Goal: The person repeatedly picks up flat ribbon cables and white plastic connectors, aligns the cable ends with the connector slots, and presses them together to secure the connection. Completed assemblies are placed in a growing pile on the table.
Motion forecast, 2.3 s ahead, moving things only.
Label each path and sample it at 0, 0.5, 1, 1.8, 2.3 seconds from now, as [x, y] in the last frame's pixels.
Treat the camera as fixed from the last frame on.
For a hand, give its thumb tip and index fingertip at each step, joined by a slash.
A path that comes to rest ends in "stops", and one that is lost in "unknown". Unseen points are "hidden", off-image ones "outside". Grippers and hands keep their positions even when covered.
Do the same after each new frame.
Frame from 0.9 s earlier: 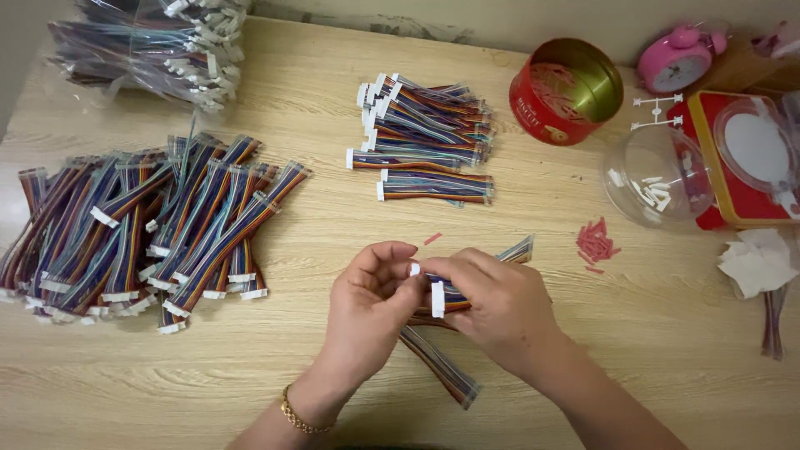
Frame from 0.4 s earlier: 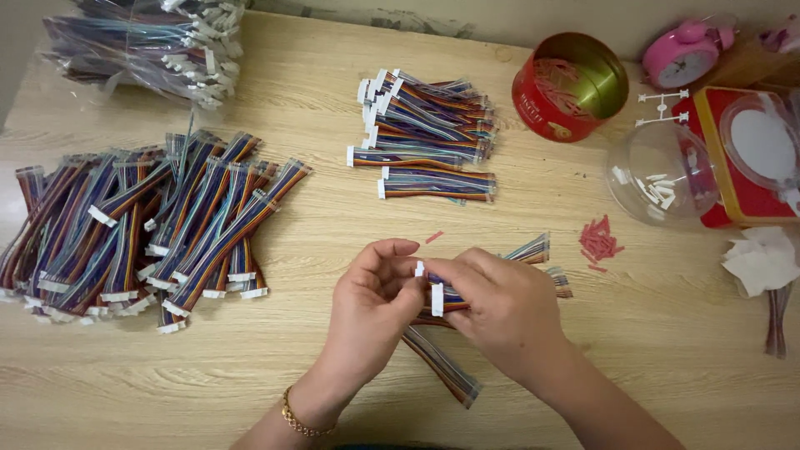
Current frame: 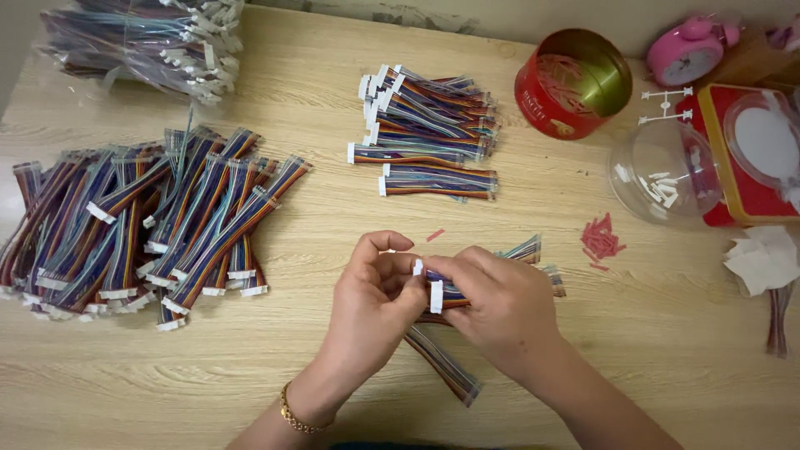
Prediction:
rainbow ribbon cables with white connectors: [462, 286] [463, 286] [468, 285] [469, 279] [527, 239]
left hand: [419, 279]/[409, 248] [424, 279]/[418, 264] [417, 271]/[419, 251] [427, 279]/[438, 263] [399, 273]/[403, 258]
right hand: [443, 308]/[427, 260] [442, 306]/[431, 262] [444, 310]/[435, 260] [444, 288]/[462, 289] [487, 256]/[501, 256]

